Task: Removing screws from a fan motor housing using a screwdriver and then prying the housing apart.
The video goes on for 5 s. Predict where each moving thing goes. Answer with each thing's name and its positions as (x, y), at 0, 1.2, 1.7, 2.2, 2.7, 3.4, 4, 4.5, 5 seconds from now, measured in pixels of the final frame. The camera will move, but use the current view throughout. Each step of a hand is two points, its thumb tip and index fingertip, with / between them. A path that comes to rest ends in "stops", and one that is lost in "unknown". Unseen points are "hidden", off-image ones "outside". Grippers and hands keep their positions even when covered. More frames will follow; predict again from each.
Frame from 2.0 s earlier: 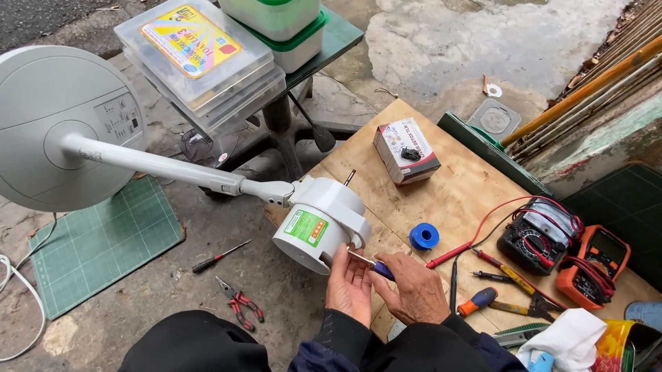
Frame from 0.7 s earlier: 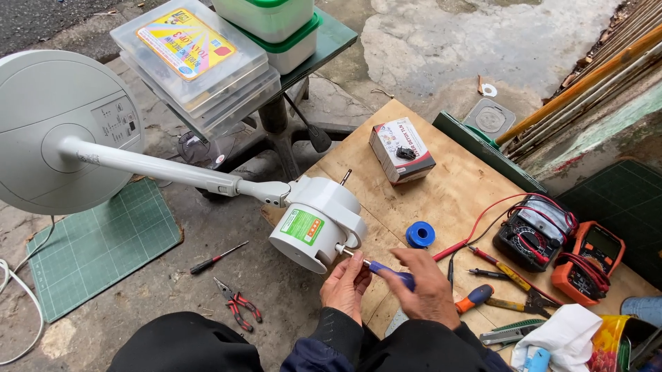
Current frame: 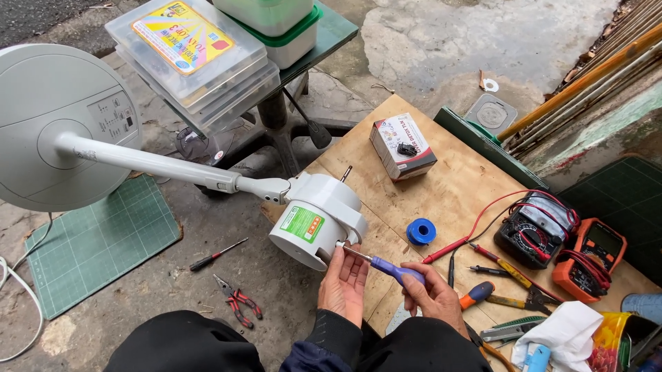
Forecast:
purple-handled screwdriver: (385, 267) (380, 268) (380, 268) (380, 269) (383, 267) (381, 270) (360, 255) (357, 256) (354, 254)
right hand: (407, 278)/(400, 268) (405, 262)/(396, 261) (405, 261)/(394, 263) (406, 265)/(399, 259) (404, 273)/(404, 256) (404, 267)/(394, 261) (361, 256)/(368, 267) (356, 254)/(361, 264) (356, 254)/(365, 258)

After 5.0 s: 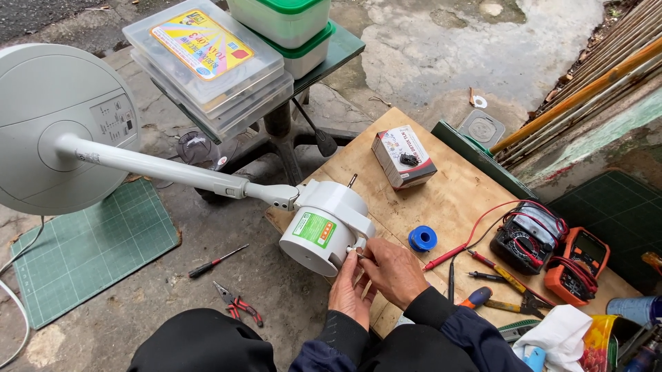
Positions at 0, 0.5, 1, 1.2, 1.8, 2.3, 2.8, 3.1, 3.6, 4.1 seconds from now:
purple-handled screwdriver: (366, 258) (366, 259) (369, 260) (375, 263) (420, 277) stops
left hand: (354, 253)/(360, 250) (353, 254)/(358, 251) (353, 254)/(359, 251) (350, 258)/(359, 252) (299, 279)/(301, 278) (334, 249)/(274, 249) (333, 248)/(273, 241) (331, 247)/(274, 241) (322, 245)/(274, 234) (329, 246)/(272, 237)
right hand: (366, 259)/(374, 264) (364, 257)/(371, 266) (360, 257)/(368, 261) (372, 263)/(366, 263) (360, 249)/(358, 269) (348, 255)/(348, 269) (352, 259)/(352, 265) (363, 245)/(348, 265) (352, 250)/(349, 270) (350, 252)/(348, 270)

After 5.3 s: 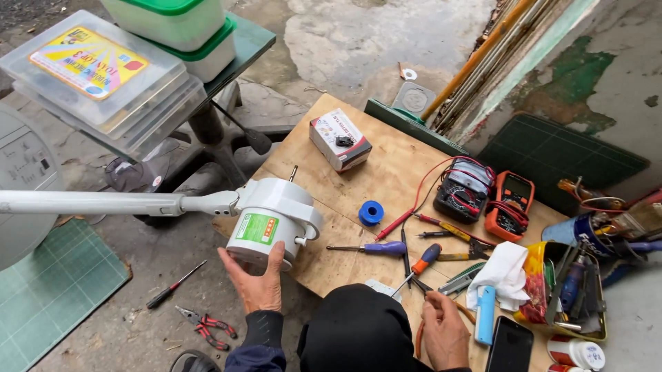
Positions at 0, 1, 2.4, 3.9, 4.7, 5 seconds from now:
orange and blue-handled screwdriver: (416, 271) (416, 271) (415, 272) (354, 258) stops
left hand: (279, 247)/(215, 247) (306, 240)/(304, 236) (304, 241)/(307, 237) (299, 248)/(305, 242) stops
right hand: (429, 302)/(426, 294) (412, 342)/(407, 324) (425, 248)/(439, 246) (382, 262)/(387, 255) (382, 263)/(375, 264) (375, 268)/(373, 263)

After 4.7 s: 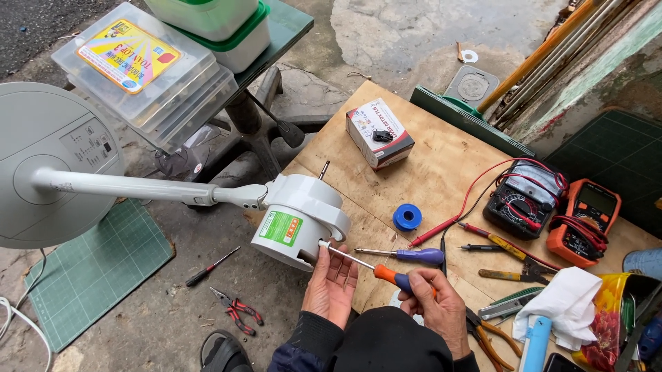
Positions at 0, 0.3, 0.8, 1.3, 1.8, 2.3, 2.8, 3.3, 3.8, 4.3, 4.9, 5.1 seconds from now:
right hand: (413, 276)/(407, 275) (405, 283)/(403, 276) (412, 271)/(403, 270) (415, 269)/(404, 267) (400, 282)/(397, 268) (398, 284)/(395, 272) (405, 270)/(396, 267) (406, 263)/(394, 270) (396, 272)/(397, 262) (404, 273)/(410, 255) (419, 263)/(405, 259) (416, 269)/(410, 256)

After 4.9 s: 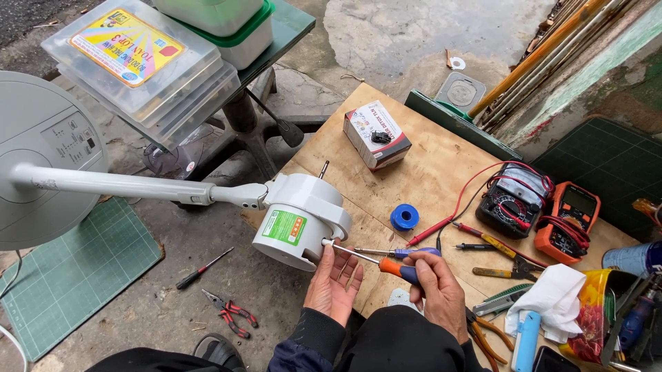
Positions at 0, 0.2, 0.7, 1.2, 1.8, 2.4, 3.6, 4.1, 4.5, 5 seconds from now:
orange and blue-handled screwdriver: (387, 266) (388, 264) (389, 262) (361, 257) (356, 251) (353, 252) (349, 248) (349, 252) (347, 253) (346, 245)
right hand: (423, 263)/(408, 260) (419, 269)/(412, 256) (412, 266)/(406, 249) (362, 256)/(365, 267) (360, 252)/(369, 258) (358, 249)/(369, 251) (357, 250)/(366, 257) (350, 251)/(361, 256) (343, 253)/(355, 259) (348, 248)/(358, 244)

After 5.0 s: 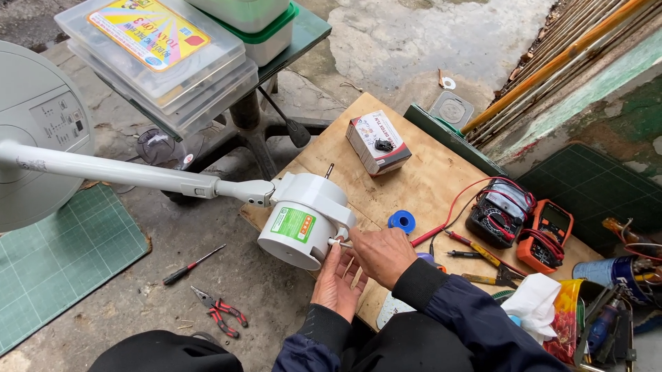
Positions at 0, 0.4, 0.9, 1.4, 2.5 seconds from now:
orange and blue-handled screwdriver: (352, 246) (350, 248) (350, 246) (353, 248) (390, 250)
right hand: (353, 249)/(364, 245) (350, 249)/(363, 251) (351, 249)/(365, 253) (350, 250)/(366, 253) (387, 255)/(392, 252)

